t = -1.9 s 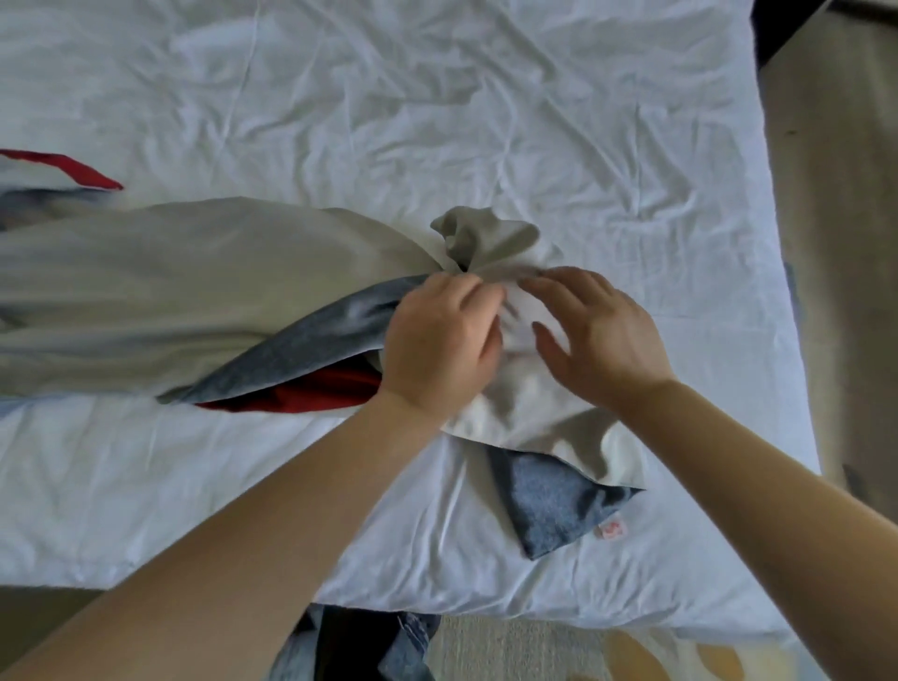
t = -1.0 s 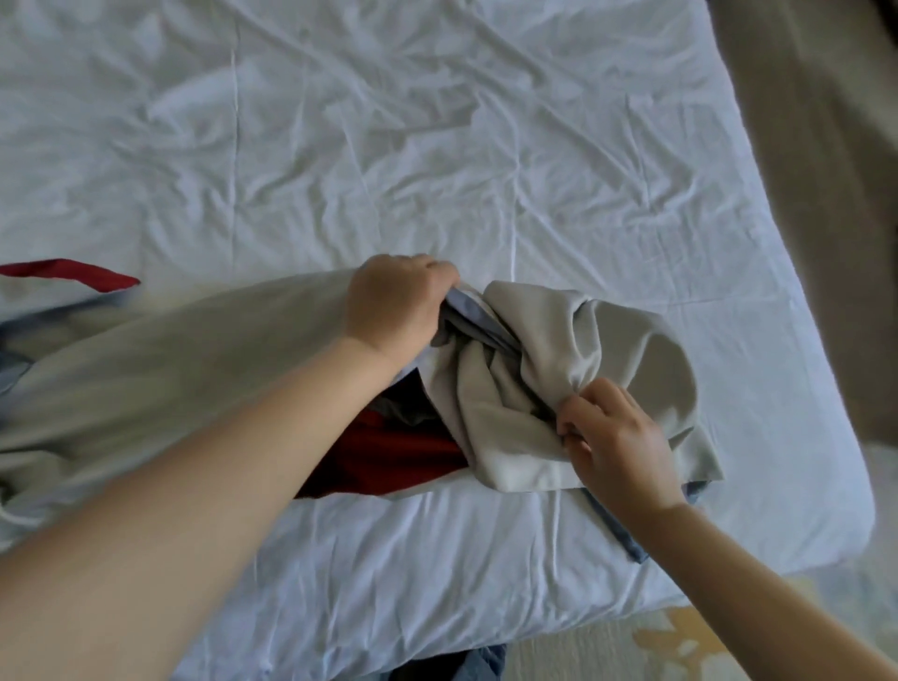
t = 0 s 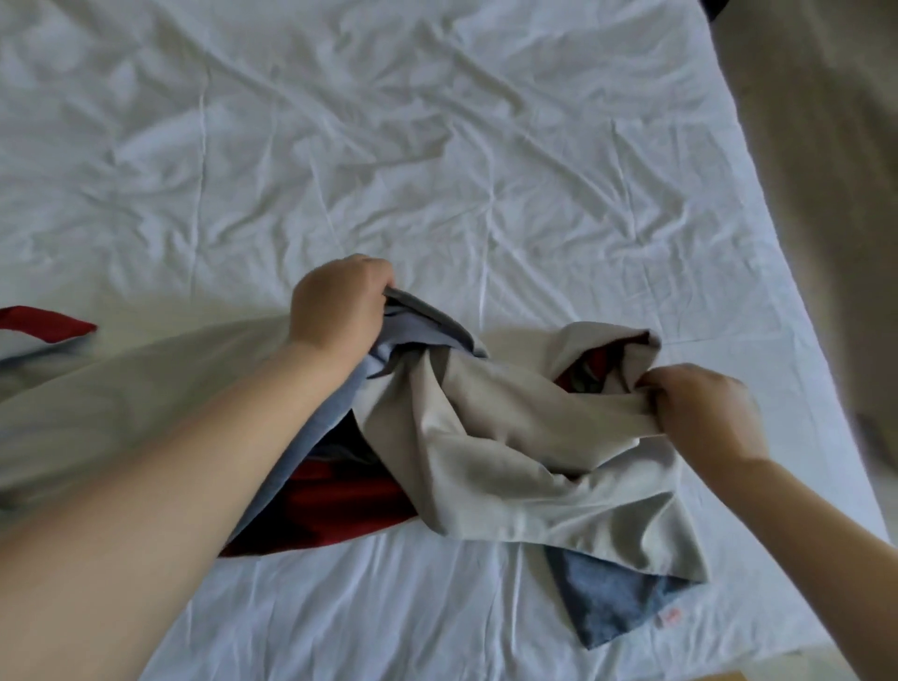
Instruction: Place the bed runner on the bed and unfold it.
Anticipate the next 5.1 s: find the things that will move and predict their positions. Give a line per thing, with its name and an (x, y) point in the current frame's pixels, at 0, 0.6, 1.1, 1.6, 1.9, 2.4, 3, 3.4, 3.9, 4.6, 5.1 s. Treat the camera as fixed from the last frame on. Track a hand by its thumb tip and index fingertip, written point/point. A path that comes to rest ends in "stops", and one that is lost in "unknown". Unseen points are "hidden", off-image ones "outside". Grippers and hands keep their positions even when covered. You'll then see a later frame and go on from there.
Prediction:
blue, red and beige bed runner: (386, 386) (325, 354) (365, 352) (302, 352) (308, 373) (322, 378) (331, 359) (368, 328) (385, 319) (399, 328) (405, 332)
left hand: (367, 286)/(379, 287) (460, 324)/(449, 333) (414, 198)/(399, 204) (432, 306)/(443, 259) (420, 409)/(435, 408) (492, 421)/(477, 424) (572, 335)/(572, 341) (609, 298)/(614, 303) (586, 318)/(589, 326) (649, 297)/(652, 296) (662, 338)/(648, 343)
right hand: (662, 400)/(643, 395) (479, 355)/(490, 368) (452, 215)/(440, 222) (485, 295)/(481, 297) (498, 400)/(496, 401) (540, 380)/(535, 370) (620, 386)/(608, 385) (730, 344)/(709, 337) (691, 347)/(671, 350) (770, 321)/(743, 311) (742, 383)/(730, 376)

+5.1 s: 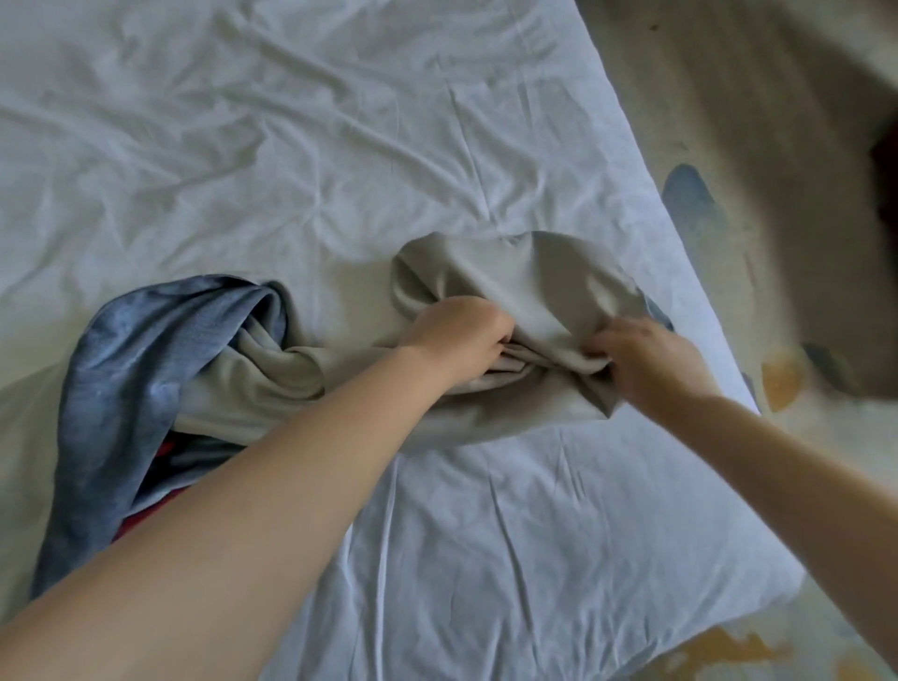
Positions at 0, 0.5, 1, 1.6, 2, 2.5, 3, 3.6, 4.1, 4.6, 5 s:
blue, red and beige bed runner: (196, 379) (203, 380) (195, 393) (226, 399) (236, 402) (241, 400) (233, 403) (240, 396) (276, 400) (279, 411) (261, 406)
left hand: (503, 331)/(496, 336) (452, 270)/(414, 242) (423, 292)/(432, 277) (516, 479)/(532, 472) (535, 464)/(520, 463) (509, 396)/(514, 390) (474, 334)/(485, 306) (523, 427)/(530, 409) (552, 426)/(558, 414) (618, 457)/(594, 445) (483, 345)/(479, 328)
right hand: (603, 362)/(593, 355) (550, 269)/(514, 229) (485, 282)/(467, 276) (610, 457)/(597, 454) (550, 470)/(558, 475) (575, 391)/(558, 375) (551, 309)/(530, 287) (620, 409)/(609, 369) (690, 413)/(666, 406) (705, 441)/(714, 451) (619, 401)/(592, 329)

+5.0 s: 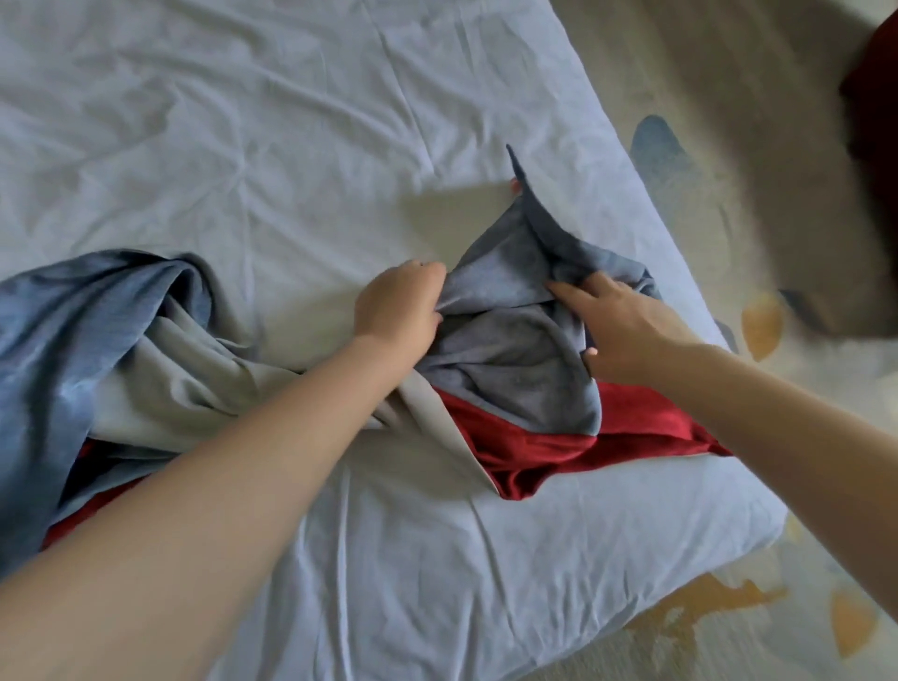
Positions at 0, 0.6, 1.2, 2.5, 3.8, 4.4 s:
blue, red and beige bed runner: (189, 393) (210, 390) (177, 405) outside (14, 446) outside
left hand: (434, 308)/(429, 290) (529, 369)/(509, 357) (428, 533)/(442, 526) outside (15, 370)/(56, 315) outside
right hand: (584, 354)/(551, 281) (592, 370)/(593, 352) (647, 477)/(645, 474) (184, 292)/(166, 280) (33, 426)/(80, 393) (1, 478)/(7, 475)

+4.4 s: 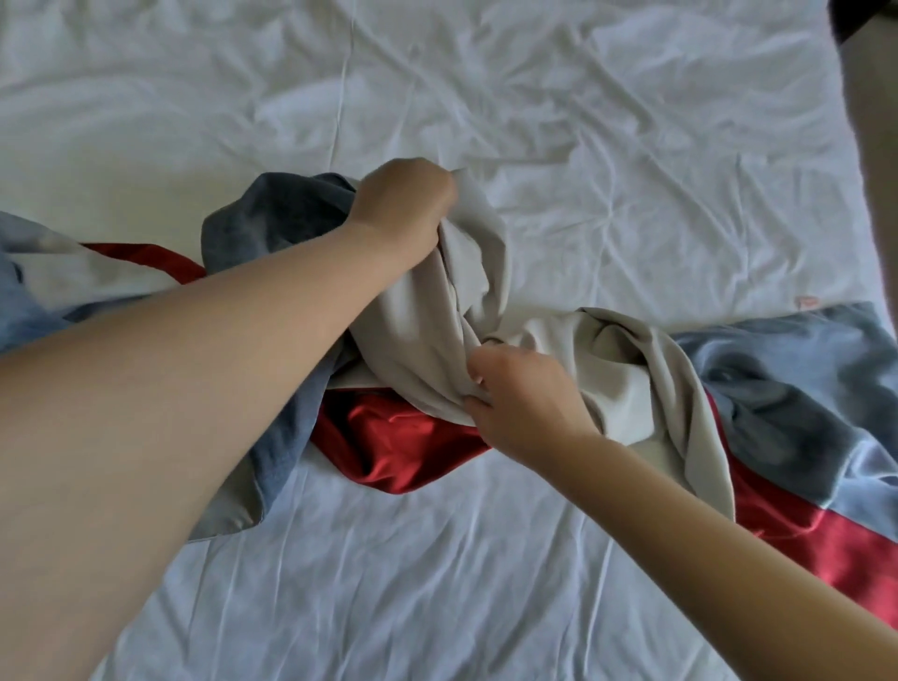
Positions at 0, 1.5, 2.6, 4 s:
blue, red and beige bed runner: (421, 337) (458, 261) (406, 389) (193, 352)
left hand: (405, 209)/(416, 226) (496, 334)/(570, 328) (378, 496)/(405, 491) (18, 264)/(19, 287)
right hand: (471, 385)/(483, 387) (495, 467)/(501, 469) (473, 467)/(451, 469) (120, 268)/(153, 266)

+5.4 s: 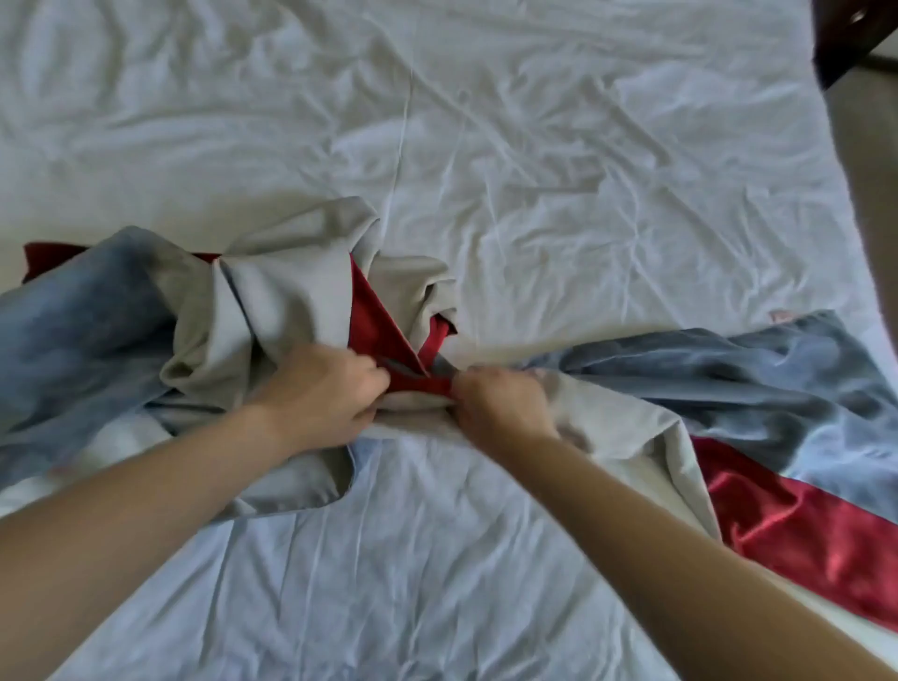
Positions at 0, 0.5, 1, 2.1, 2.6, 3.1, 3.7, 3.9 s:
blue, red and beige bed runner: (407, 372) (436, 447) (521, 421) (514, 413) (525, 433) (540, 426) (304, 418) (251, 407)
left hand: (354, 418)/(352, 404) (403, 595)/(380, 597) (498, 362)/(508, 364) (657, 510)/(627, 480) (576, 621)/(603, 604) (541, 462)/(517, 417) (213, 429)/(222, 412) (166, 321)/(155, 301)
right hand: (457, 391)/(460, 391) (452, 536)/(454, 533) (610, 380)/(589, 357) (665, 496)/(643, 470) (671, 555)/(672, 560) (585, 517)/(580, 485) (375, 312)/(371, 305) (290, 215)/(293, 210)

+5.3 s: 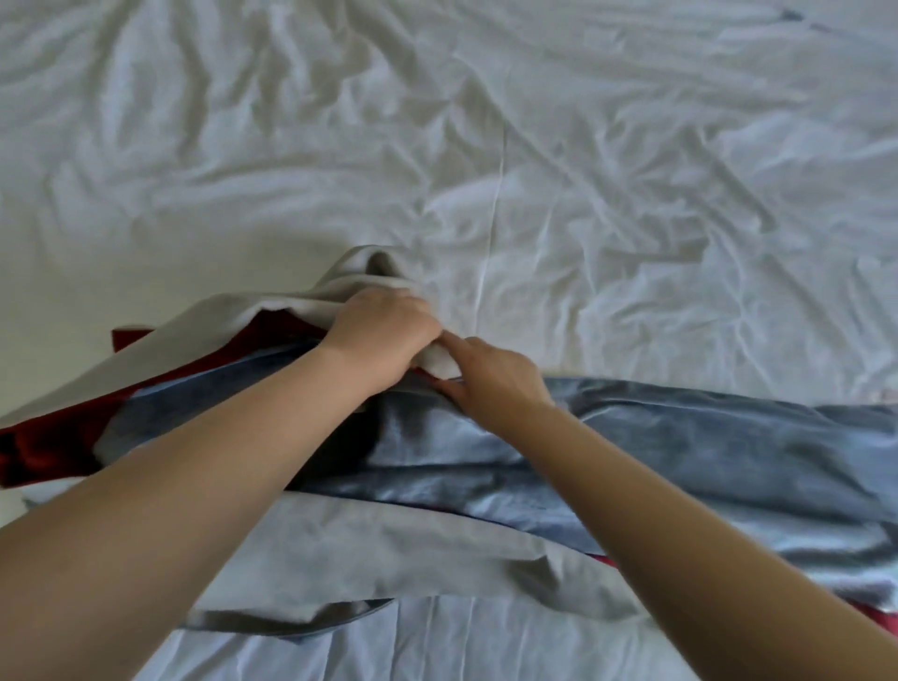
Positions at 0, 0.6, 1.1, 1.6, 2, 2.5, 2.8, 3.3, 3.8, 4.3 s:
blue, red and beige bed runner: (442, 470) (385, 448) (203, 395) (143, 417) (212, 428) (271, 433) (222, 414) outside (123, 382) (249, 379)
left hand: (419, 340)/(430, 332) (311, 258)/(318, 257) outside outside (96, 276)/(110, 237) (135, 272)/(154, 270) (32, 238)/(71, 233) outside outside (185, 305)/(216, 262)
right hand: (424, 377)/(433, 329) (389, 291)/(388, 286) (114, 141)/(109, 143) outside/(8, 259) (205, 289)/(210, 246) (233, 309)/(239, 290) (161, 233)/(158, 233) outside (71, 229)/(59, 191) (353, 350)/(348, 297)

